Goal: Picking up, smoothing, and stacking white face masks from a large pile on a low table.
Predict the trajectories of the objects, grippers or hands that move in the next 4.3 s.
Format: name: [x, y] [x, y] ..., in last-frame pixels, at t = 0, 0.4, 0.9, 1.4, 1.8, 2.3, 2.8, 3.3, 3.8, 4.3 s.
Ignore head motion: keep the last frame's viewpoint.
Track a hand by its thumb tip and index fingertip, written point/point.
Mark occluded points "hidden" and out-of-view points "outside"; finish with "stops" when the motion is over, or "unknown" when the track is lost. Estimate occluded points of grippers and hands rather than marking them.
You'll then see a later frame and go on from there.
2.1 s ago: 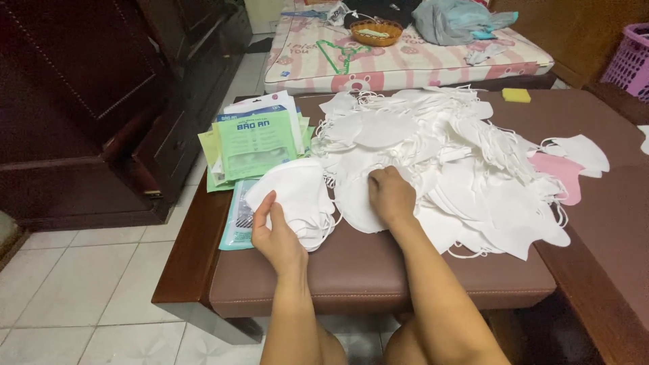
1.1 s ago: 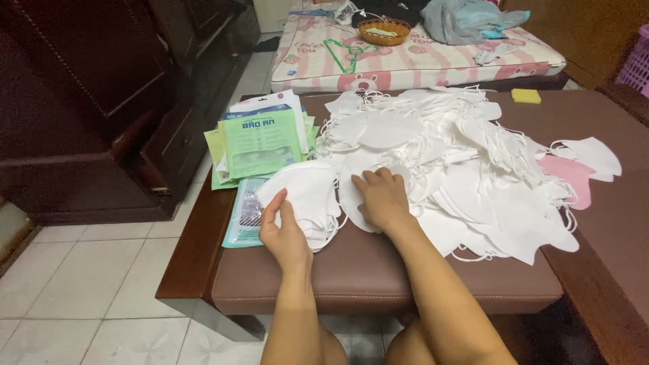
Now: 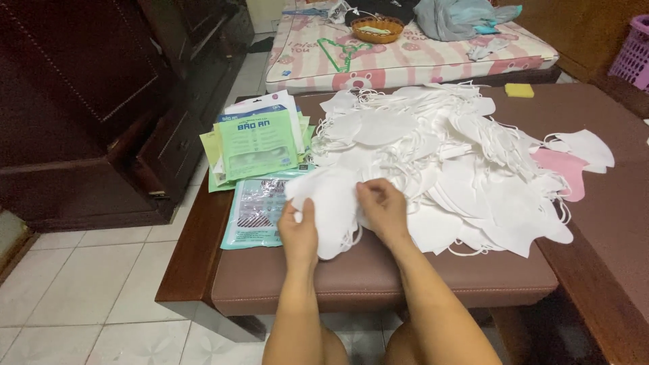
stack of white face masks: [322, 213] [311, 210] [303, 206] [308, 207] [307, 207] [335, 230] [325, 216] [333, 230] [338, 232] [304, 207]
white face mask: [333, 206] [314, 205] hidden hidden hidden hidden hidden hidden hidden hidden
white face mask: hidden [360, 200] [368, 207] [363, 210] [369, 198] [344, 198] [374, 195] [344, 205] [341, 203] [305, 188]
left hand: [309, 202]/[307, 195] [295, 207]/[301, 193] [290, 201]/[289, 190] [296, 202]/[295, 191] [294, 201]/[293, 190] [318, 195]/[328, 193] [304, 198]/[314, 198] [312, 196]/[326, 202] [327, 200]/[329, 202] [281, 196]/[281, 194]
right hand: [359, 188]/[362, 188] [368, 208]/[368, 175] [391, 184]/[395, 172] [364, 210]/[361, 183] [376, 194]/[384, 185] [360, 190]/[367, 190] [397, 173]/[402, 177] [363, 187]/[373, 189] [362, 185]/[368, 188] [378, 189]/[385, 186]

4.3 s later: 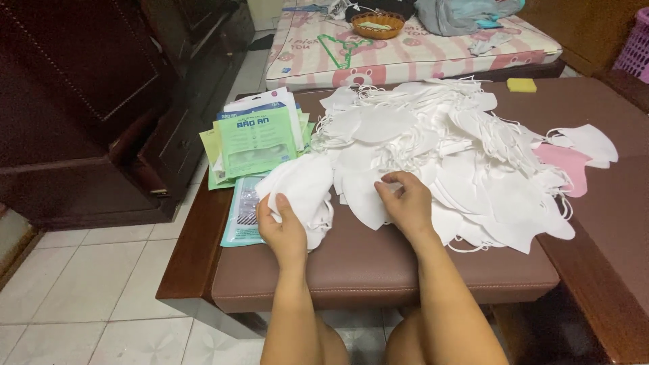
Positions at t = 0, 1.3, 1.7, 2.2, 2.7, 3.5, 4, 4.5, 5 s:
stack of white face masks: [302, 203] [321, 215] [314, 213] [304, 208] [302, 204] [307, 202] [329, 215] [299, 200] [298, 200]
white face mask: [365, 198] [345, 189] [322, 188] [310, 186] [309, 184] [317, 185] hidden hidden hidden
white face mask: hidden hidden [358, 176] [355, 175] [361, 174] [371, 166] [332, 198] [297, 185] [297, 185]
white face mask: hidden hidden hidden hidden hidden hidden hidden [359, 179] [357, 199]
left hand: [280, 192]/[279, 190] [306, 193]/[310, 187] [298, 198]/[293, 190] [287, 197]/[283, 191] [285, 196]/[280, 190] [294, 195]/[290, 188] [313, 194]/[313, 192] [267, 194]/[266, 195] [273, 193]/[268, 190]
right hand: [377, 185]/[384, 181] [360, 186]/[360, 183] [367, 178]/[373, 173] [371, 190]/[370, 178] [372, 196]/[378, 182] [401, 168]/[398, 168] [358, 195]/[360, 195] [376, 198]/[376, 185] [368, 200]/[377, 182]

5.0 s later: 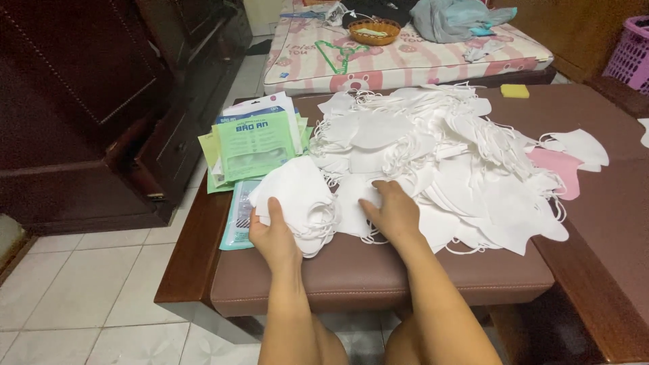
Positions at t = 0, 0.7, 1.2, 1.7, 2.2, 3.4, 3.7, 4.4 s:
stack of white face masks: [297, 204] [308, 208] [312, 206] [324, 216] [307, 207] [333, 216] [294, 204] [310, 208]
white face mask: [355, 203] [363, 210] [365, 206] [330, 200] [308, 194] hidden hidden hidden
white face mask: hidden hidden hidden hidden [358, 212] [337, 202] hidden hidden
left hand: [272, 197]/[268, 194] [289, 197]/[288, 197] [293, 197]/[291, 197] [303, 201]/[304, 199] [292, 195]/[280, 198] [329, 198]/[313, 199] [267, 197]/[267, 203] [296, 194]/[284, 195]
right hand: [366, 204]/[375, 186] [380, 199]/[386, 195] [372, 209]/[378, 197] [352, 199]/[362, 188] [369, 201]/[374, 188] [344, 204]/[352, 204] [388, 186]/[396, 179] [384, 208]/[392, 205]

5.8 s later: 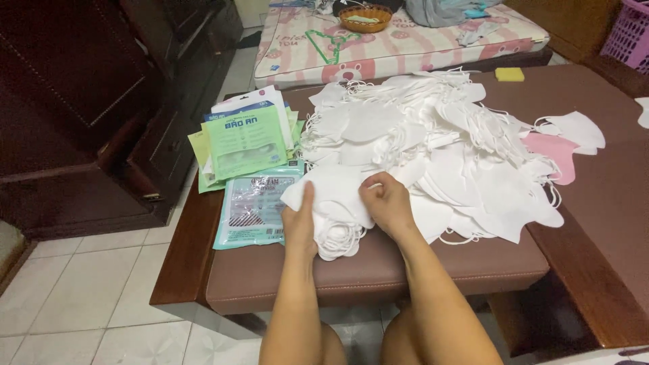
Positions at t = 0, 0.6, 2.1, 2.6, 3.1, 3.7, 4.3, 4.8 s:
stack of white face masks: [327, 211] [312, 200] [326, 201] [321, 195] [302, 189] [301, 187] [301, 186] [310, 198]
white face mask: [336, 193] [314, 183] hidden hidden hidden hidden hidden hidden
white face mask: hidden [369, 193] [331, 192] [322, 184] [297, 179] hidden hidden hidden
white face mask: hidden hidden hidden hidden [410, 207] [410, 207] [393, 213] [366, 179]
left hand: [311, 179]/[308, 189] [295, 186]/[282, 179] [307, 201]/[276, 174] [315, 200]/[309, 189] [282, 193]/[284, 188] [288, 193]/[287, 188] [290, 194]/[289, 187] [314, 207]/[303, 198]
right hand: [365, 190]/[365, 187] [376, 183]/[379, 181] [338, 197]/[347, 189] [356, 186]/[361, 179] [404, 180]/[424, 159] [437, 165]/[478, 149] [408, 195]/[412, 190] [393, 178]/[394, 179]

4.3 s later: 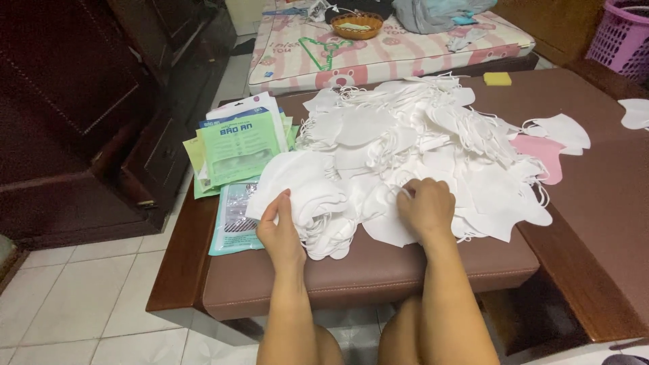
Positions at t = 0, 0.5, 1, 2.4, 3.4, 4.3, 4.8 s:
stack of white face masks: [296, 190] [305, 200] [272, 197] [284, 158] [316, 168] stops
white face mask: [387, 215] [360, 182] [301, 219] [289, 165] hidden hidden hidden
white face mask: hidden hidden hidden [338, 189] [352, 150] [329, 149] [316, 151]
left hand: [286, 197]/[285, 191] [309, 209]/[299, 201] [270, 209]/[278, 207] [268, 154]/[268, 150] [291, 152]/[302, 158] [291, 159]/[298, 168] [299, 157]/[301, 164]
right hand: [402, 197]/[406, 192] [386, 180]/[387, 181] [332, 266]/[333, 263] [340, 199]/[349, 175] [366, 139]/[365, 139] [354, 131]/[356, 130] [343, 136]/[347, 131]

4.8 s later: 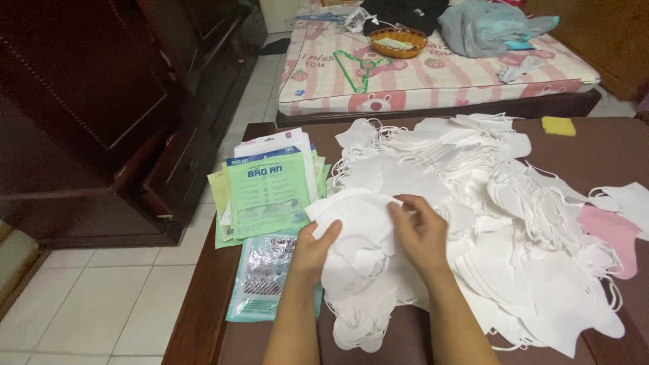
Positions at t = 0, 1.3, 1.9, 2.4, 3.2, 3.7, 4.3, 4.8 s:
white face mask: hidden hidden hidden [404, 210] [405, 206] [406, 212] [363, 213] [356, 220]
left hand: [337, 222]/[338, 227] [347, 231]/[347, 226] [356, 231]/[355, 219] [323, 216]/[323, 217] [321, 216]/[322, 216] [334, 217]/[336, 219] [328, 213]/[339, 222] [316, 217]/[320, 221]
right hand: [392, 207]/[396, 200] [371, 229]/[374, 226] [373, 223]/[376, 220] [412, 212]/[423, 186] [416, 214]/[422, 197] [445, 198]/[444, 199] [399, 210]/[403, 210] [395, 211]/[401, 209]

